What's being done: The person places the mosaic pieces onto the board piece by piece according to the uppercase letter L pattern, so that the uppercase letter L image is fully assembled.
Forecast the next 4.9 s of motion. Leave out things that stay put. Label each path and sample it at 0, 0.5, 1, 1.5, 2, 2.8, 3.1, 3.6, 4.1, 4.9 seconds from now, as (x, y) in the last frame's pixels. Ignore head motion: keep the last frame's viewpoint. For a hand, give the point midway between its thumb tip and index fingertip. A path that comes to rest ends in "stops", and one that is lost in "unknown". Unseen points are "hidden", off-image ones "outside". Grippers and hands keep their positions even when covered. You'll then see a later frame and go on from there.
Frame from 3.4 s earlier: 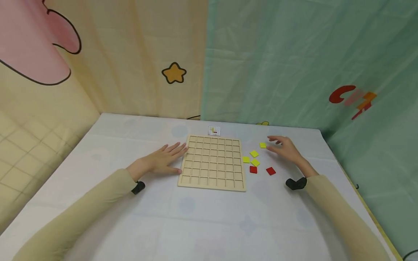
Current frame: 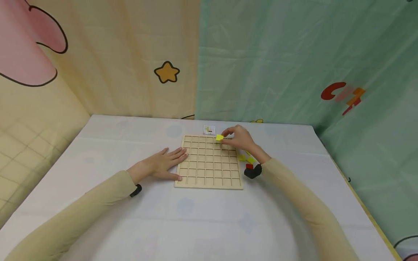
yellow square tile: (219, 137) (209, 139) (203, 142) stops
right hand: (220, 139) (209, 140) (202, 144) (202, 145) (201, 145) (214, 140) (223, 139) (238, 141) (250, 147) (251, 152)

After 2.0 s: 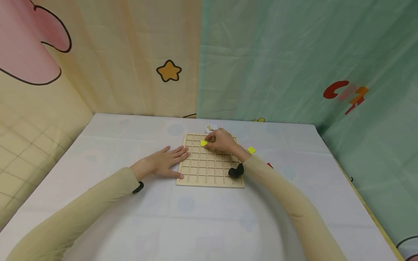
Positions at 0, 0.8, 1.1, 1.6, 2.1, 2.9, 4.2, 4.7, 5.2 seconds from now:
yellow square tile: (251, 151) (251, 151) (251, 151) (251, 151) (251, 151) (252, 150) (241, 142) (228, 141) (217, 140)
right hand: (203, 144) (215, 139) (224, 138) (239, 140) (251, 146) (253, 151) (242, 143) (229, 142) (217, 142)

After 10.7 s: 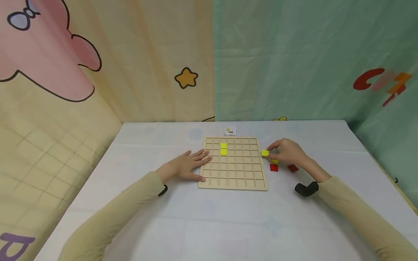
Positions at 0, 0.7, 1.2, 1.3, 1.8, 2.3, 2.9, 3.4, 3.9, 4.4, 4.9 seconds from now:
yellow square tile: (265, 153) (254, 149) (243, 149) (241, 149) (233, 150) (227, 154) (225, 156) stops
right hand: (267, 155) (256, 152) (245, 151) (243, 152) (234, 153) (229, 156) (225, 157) (225, 159) (225, 158) (239, 148) (267, 149)

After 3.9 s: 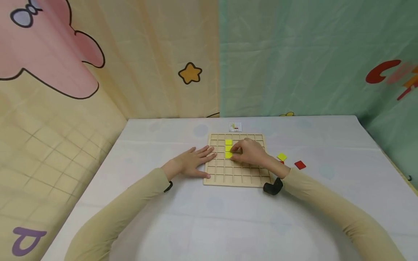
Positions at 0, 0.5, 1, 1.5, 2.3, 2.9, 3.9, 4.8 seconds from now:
yellow square tile: (282, 157) (282, 157) (282, 157) (281, 156) (280, 155) (278, 152) (249, 149) (230, 159)
right hand: (229, 155) (244, 145) (273, 146) (283, 157) (281, 157) (281, 154) (250, 152) (231, 162)

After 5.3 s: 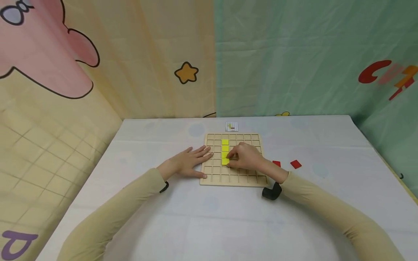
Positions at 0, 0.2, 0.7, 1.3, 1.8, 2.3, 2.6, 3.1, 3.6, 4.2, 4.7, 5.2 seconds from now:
red square tile: (277, 164) (277, 164) (277, 164) (277, 164) (277, 164) (277, 163) (276, 163) (265, 152) (246, 156) (234, 161) stops
right hand: (226, 163) (225, 164) (235, 156) (270, 155) (279, 167) (279, 167) (279, 165) (267, 155) (248, 159) (235, 163) (234, 164) (247, 159)

